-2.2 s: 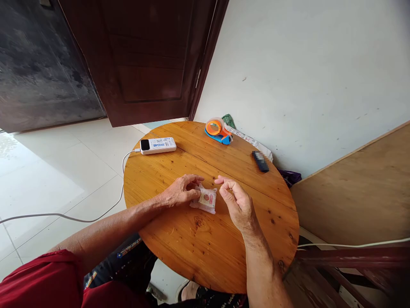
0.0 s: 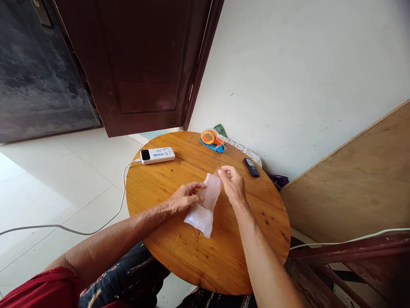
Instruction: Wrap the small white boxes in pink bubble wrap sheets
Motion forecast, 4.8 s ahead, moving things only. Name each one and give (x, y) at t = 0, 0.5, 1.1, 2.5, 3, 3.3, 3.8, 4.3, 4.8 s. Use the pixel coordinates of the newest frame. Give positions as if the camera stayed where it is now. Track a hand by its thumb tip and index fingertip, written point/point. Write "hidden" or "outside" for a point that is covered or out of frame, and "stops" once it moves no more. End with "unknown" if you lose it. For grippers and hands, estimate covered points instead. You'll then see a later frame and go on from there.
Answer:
pink bubble wrap sheet: (204, 206) (203, 210) (206, 199) (201, 193) (206, 193) (204, 202) (202, 202) (200, 209) (198, 206)
small white box with red logo: hidden (206, 219) (203, 208) (203, 208) (203, 208) (203, 208) (203, 208) (203, 208) (249, 208)
left hand: (203, 199)/(206, 189) (200, 194)/(207, 185) (205, 194)/(199, 182) (181, 173)/(182, 165) (201, 208)/(201, 193) (193, 250)/(193, 242) (194, 220)/(200, 204) (193, 234)/(197, 191) (194, 235)/(197, 194)
right hand: (221, 169)/(223, 171) (210, 188)/(213, 189) (222, 188)/(220, 189) (224, 192)/(230, 183) (225, 194)/(227, 183) (224, 193)/(227, 184) (224, 193)/(227, 184) (223, 193)/(226, 183) (245, 211)/(247, 196)

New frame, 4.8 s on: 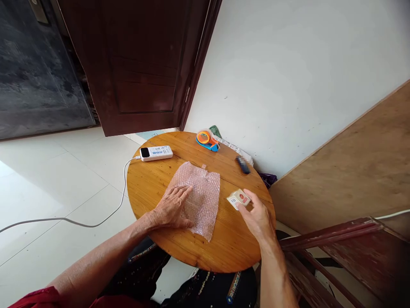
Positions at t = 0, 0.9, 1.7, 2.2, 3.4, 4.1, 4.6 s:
small white box with red logo: (239, 199) (245, 205) (245, 205) (245, 205) (200, 198) stops
left hand: (191, 225)/(193, 188) (187, 202)/(192, 188) (185, 205)/(191, 181) (203, 236)/(203, 223) (195, 234)/(196, 226) (189, 233)/(191, 224) (185, 215)/(185, 220)
right hand: (236, 203)/(238, 190) (211, 190)/(205, 183) (214, 192)/(209, 185) (216, 190)/(208, 182) (203, 204)/(202, 190) (202, 206)/(202, 194) (203, 206)/(202, 190)

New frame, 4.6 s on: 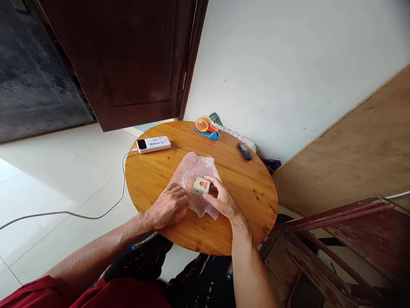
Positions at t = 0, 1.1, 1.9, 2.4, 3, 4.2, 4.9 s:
pink bubble wrap sheet: (195, 183) (201, 175) (206, 183) (208, 184) (203, 176) (200, 174) (204, 176)
left hand: (186, 203)/(187, 208) (203, 182)/(198, 185) (201, 186)/(198, 188) (201, 188)/(206, 180) (203, 186)/(207, 182) (178, 179)/(176, 179) (202, 182)/(198, 180)
right hand: (204, 194)/(203, 178) (209, 186)/(211, 190) (211, 189)/(213, 195) (216, 187)/(216, 190) (206, 194)/(201, 194) (197, 193)/(197, 184) (204, 195)/(201, 185)

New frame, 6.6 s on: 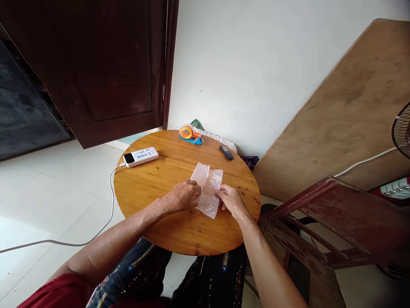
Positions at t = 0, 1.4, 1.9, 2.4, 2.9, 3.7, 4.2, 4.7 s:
pink bubble wrap sheet: (207, 188) (204, 188) (199, 185) (198, 184) (198, 186) (194, 187) stops
left hand: (195, 196)/(197, 199) (198, 198)/(199, 198) (201, 196)/(198, 198) (200, 197)/(199, 198) (198, 207)/(202, 197) (189, 206)/(198, 205) (194, 204)/(201, 203) (192, 206)/(195, 186)
right hand: (214, 189)/(215, 191) (207, 196)/(213, 185) (202, 193)/(206, 184) (202, 193)/(201, 185) (203, 194)/(203, 187) (214, 199)/(217, 191) (213, 201)/(217, 191) (208, 195)/(204, 187)

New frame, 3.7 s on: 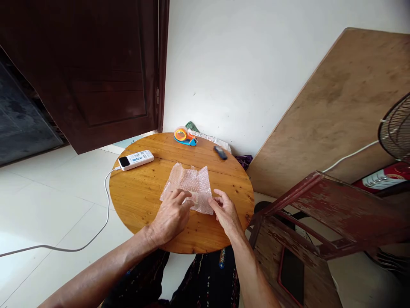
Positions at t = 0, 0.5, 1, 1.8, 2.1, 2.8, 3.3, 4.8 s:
pink bubble wrap sheet: (189, 187) (189, 188) (189, 187) (187, 196) (187, 196) (186, 194) (188, 188) (188, 185)
left hand: (184, 205)/(193, 204) (189, 204)/(196, 202) (188, 206)/(190, 186) (178, 223)/(181, 198) (179, 222)/(183, 198) (173, 226)/(179, 215) (184, 200)/(183, 201) (187, 197)/(189, 192)
right hand: (209, 198)/(212, 190) (208, 200)/(211, 190) (202, 194)/(198, 186) (193, 203)/(189, 193) (193, 205)/(188, 193) (199, 217)/(199, 217) (205, 200)/(212, 211) (200, 206)/(193, 203)

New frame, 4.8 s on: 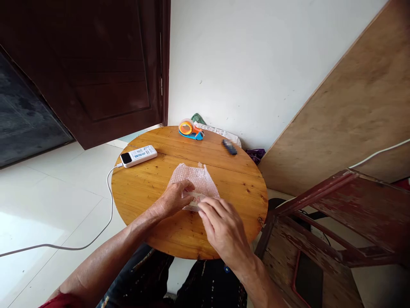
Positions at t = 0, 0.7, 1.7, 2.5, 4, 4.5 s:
pink bubble wrap sheet: (193, 185) (190, 184) (196, 184) (204, 191) (198, 186) (196, 186)
left hand: (193, 197)/(194, 192) (165, 193)/(165, 186) (187, 191)/(181, 191) (192, 200)/(196, 203) (199, 203)/(205, 184) (199, 201)/(199, 186)
right hand: (206, 209)/(198, 205) (189, 203)/(188, 202) (189, 202)/(183, 179) (220, 202)/(224, 191) (200, 192)/(205, 179) (205, 201)/(198, 181)

